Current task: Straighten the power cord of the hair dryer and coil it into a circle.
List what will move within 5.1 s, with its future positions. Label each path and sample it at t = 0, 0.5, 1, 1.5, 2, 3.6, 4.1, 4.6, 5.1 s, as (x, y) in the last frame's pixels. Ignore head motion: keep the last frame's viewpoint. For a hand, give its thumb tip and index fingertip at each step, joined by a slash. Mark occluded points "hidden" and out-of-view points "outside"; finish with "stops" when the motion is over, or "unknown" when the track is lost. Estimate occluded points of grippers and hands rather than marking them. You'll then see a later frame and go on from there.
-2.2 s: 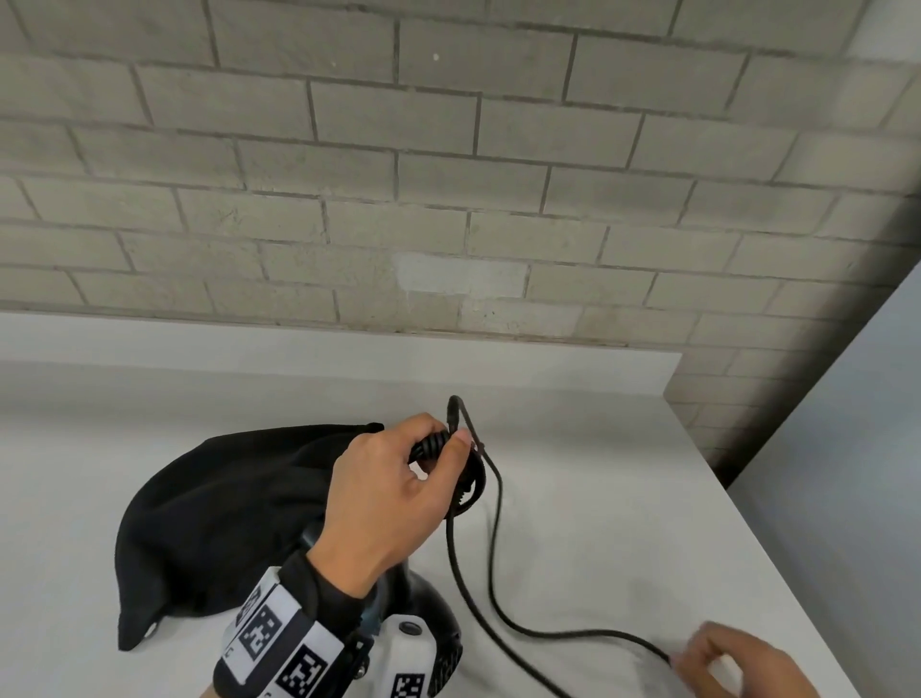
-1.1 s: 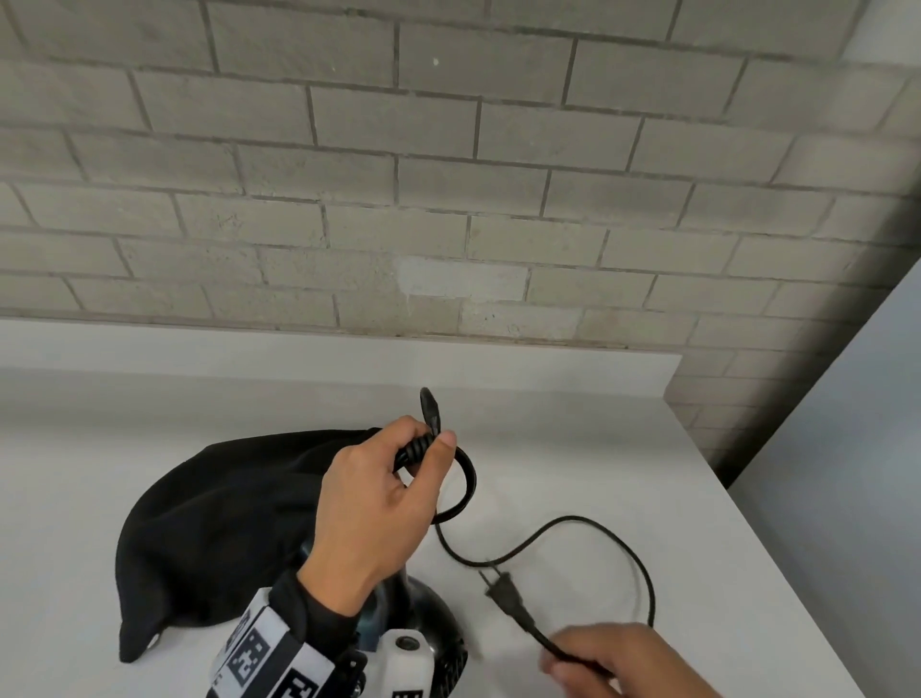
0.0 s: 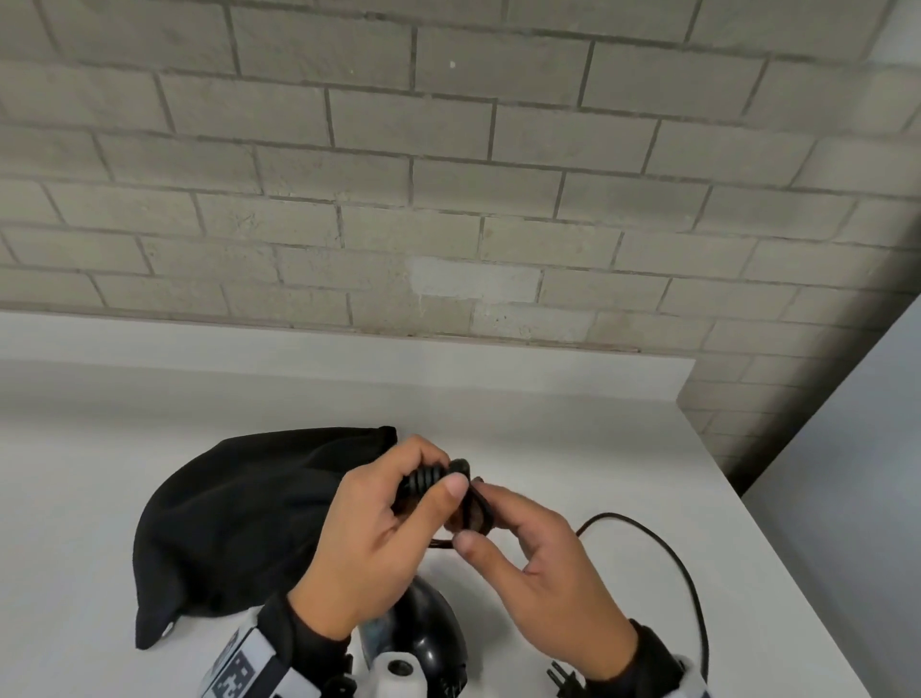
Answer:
black hair dryer power cord: (468, 501) (479, 485) (492, 474) (480, 472) (501, 482) (471, 461) (461, 464) (451, 467) (441, 470)
left hand: (460, 478)/(458, 487) (471, 469)/(486, 476) (465, 460)/(481, 442) (442, 434)/(464, 426) (471, 450)/(488, 447) (456, 445)/(455, 418) unknown
right hand: (459, 532)/(442, 494) (476, 502)/(458, 482) (498, 526)/(491, 480) (548, 677)/(537, 647) (506, 538)/(503, 461) (501, 537)/(523, 471) unknown

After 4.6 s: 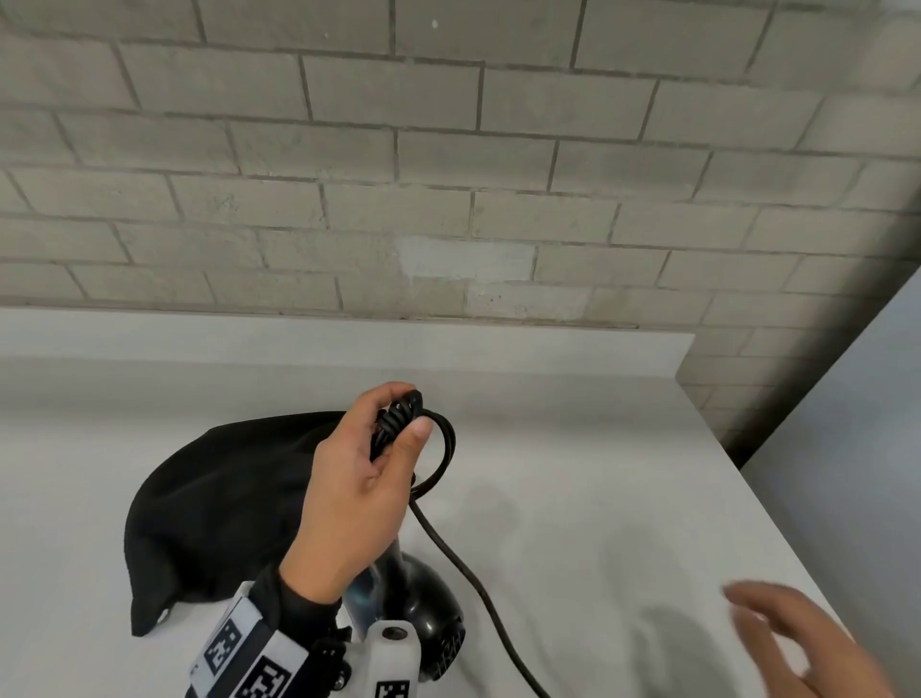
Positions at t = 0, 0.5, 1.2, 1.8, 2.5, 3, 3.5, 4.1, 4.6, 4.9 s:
black hair dryer power cord: (443, 456) (433, 459) (483, 496) (473, 492) (467, 476) (483, 465) (489, 449) (480, 436) (481, 453) (500, 456)

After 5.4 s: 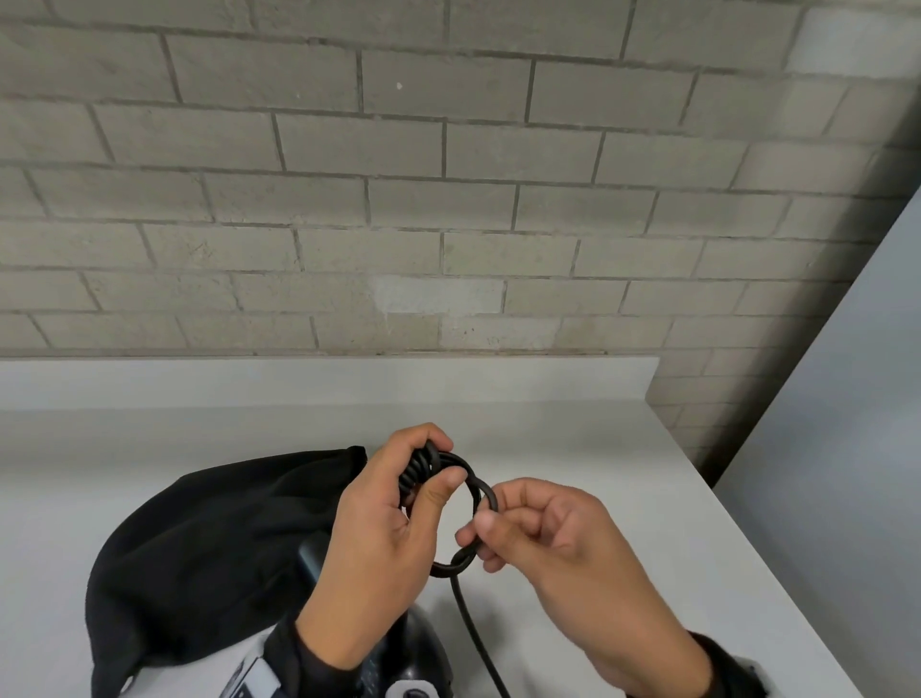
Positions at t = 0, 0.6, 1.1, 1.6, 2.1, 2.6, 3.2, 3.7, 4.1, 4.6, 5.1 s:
black hair dryer power cord: (475, 492) (478, 482) (487, 486) (487, 470) (473, 471) (440, 466) (435, 465) (429, 458) (432, 470) (421, 471) (438, 462)
left hand: (457, 480)/(456, 454) (460, 468)/(459, 451) (469, 471)/(468, 452) (473, 451)/(471, 439) (453, 446)/(450, 435) (415, 443)/(412, 427) (420, 441)/(413, 424) (410, 436)/(406, 422) (416, 440)/(412, 422) (405, 443)/(404, 427) (414, 441)/(413, 425)
right hand: (477, 516)/(470, 524) (473, 582)/(471, 542) (608, 406)/(562, 439) (468, 587)/(455, 526) (572, 394)/(548, 410) (631, 426)/(638, 408) (436, 477)/(458, 489) (834, 379)/(794, 415) (730, 654)/(723, 582) (512, 543)/(506, 561) outside/(547, 649)

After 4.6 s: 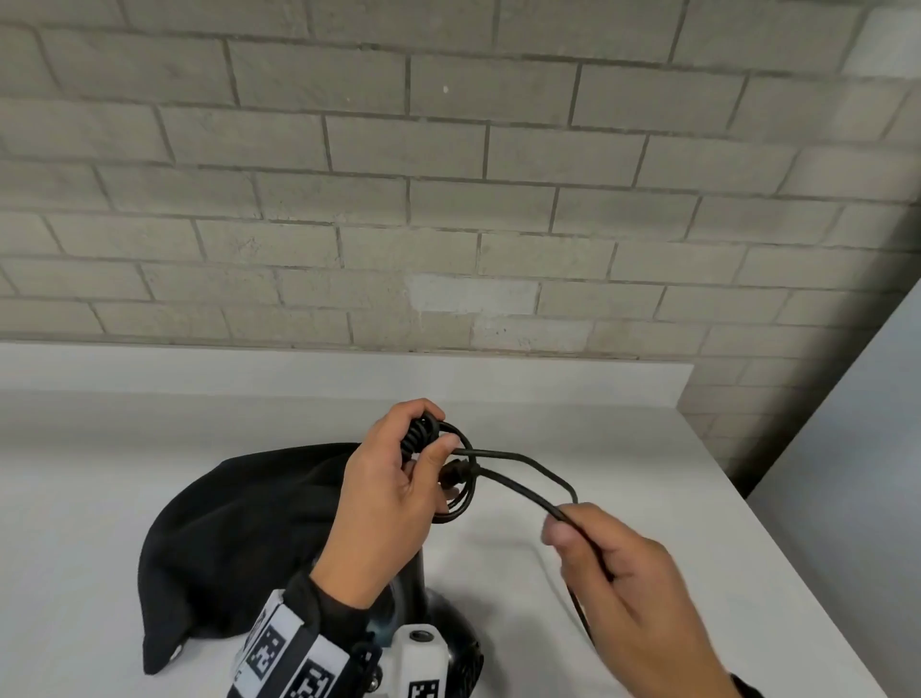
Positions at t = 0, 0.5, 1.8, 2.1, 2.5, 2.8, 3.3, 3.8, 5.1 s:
black hair dryer power cord: (466, 466) (478, 458) (500, 476) (503, 488) (491, 479) (497, 481) (485, 460) (495, 474) (498, 469)
left hand: (448, 438)/(448, 423) (457, 437)/(457, 421) (493, 479)/(489, 438) (496, 484)/(482, 418) (477, 476)/(481, 451) (477, 466)/(482, 463) (473, 460)/(471, 442) (475, 457)/(478, 430) (470, 448)/(467, 433)
right hand: (559, 540)/(550, 558) outside/(578, 650) (493, 422)/(484, 428) (494, 436)/(475, 477) (480, 497)/(458, 477) (473, 524)/(514, 492) (473, 481)/(464, 525) (489, 526)/(472, 532) (592, 527)/(570, 502)

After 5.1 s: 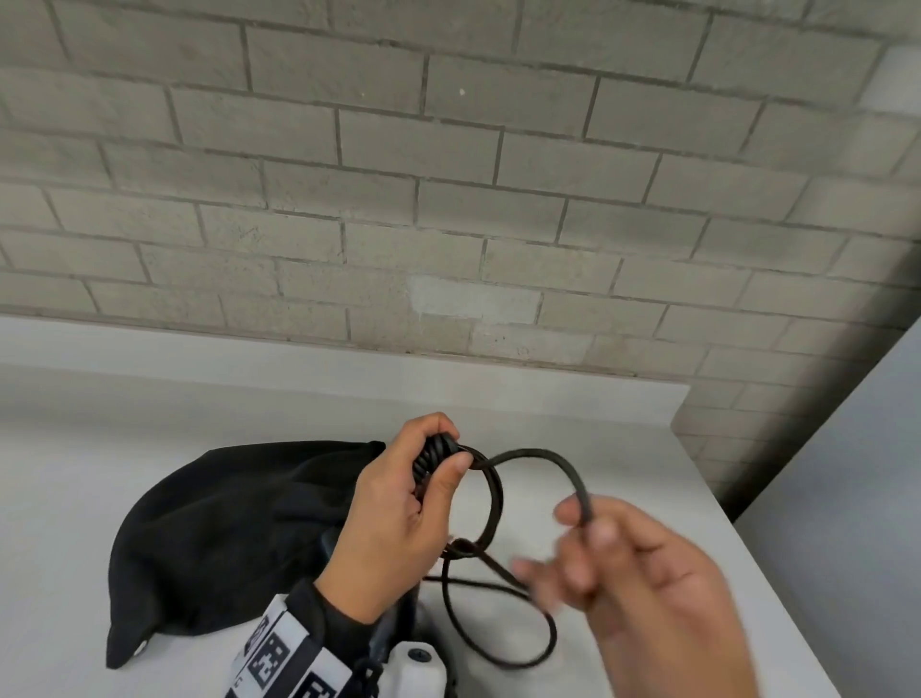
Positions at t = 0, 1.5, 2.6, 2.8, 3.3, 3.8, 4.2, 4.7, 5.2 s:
black hair dryer power cord: (491, 482) hidden hidden (465, 462) (464, 462) (472, 474) (479, 472) (494, 484) (490, 492)

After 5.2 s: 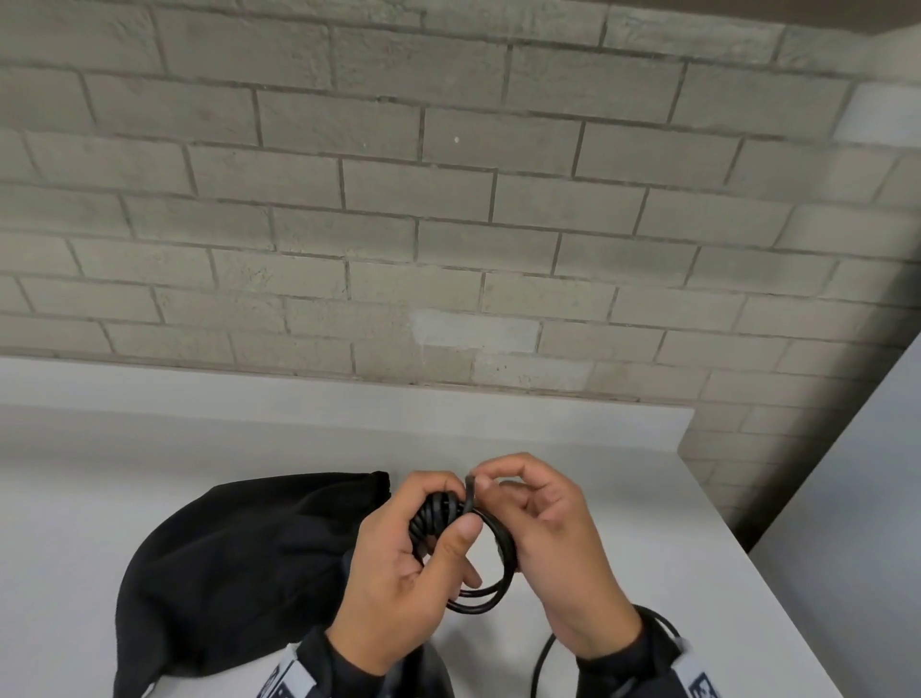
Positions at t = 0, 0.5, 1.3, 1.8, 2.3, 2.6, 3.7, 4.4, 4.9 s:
black hair dryer power cord: (489, 525) (491, 520) (478, 495) (473, 502) (478, 515) (493, 519) (461, 488) (477, 508) (488, 523)
left hand: (479, 520)/(469, 504) (469, 516)/(468, 488) (454, 499)/(456, 498) (442, 486)/(443, 492) (453, 495)/(450, 455) (468, 489)/(468, 483) (425, 457)/(427, 455) (454, 485)/(454, 481) (512, 547)/(480, 509)
right hand: (478, 480)/(474, 484) (468, 544)/(462, 548) (469, 530)/(467, 528) (485, 555)/(480, 579) (506, 558)/(478, 573) (571, 508)/(559, 552) outside (512, 511)/(506, 524) (490, 456)/(480, 479)

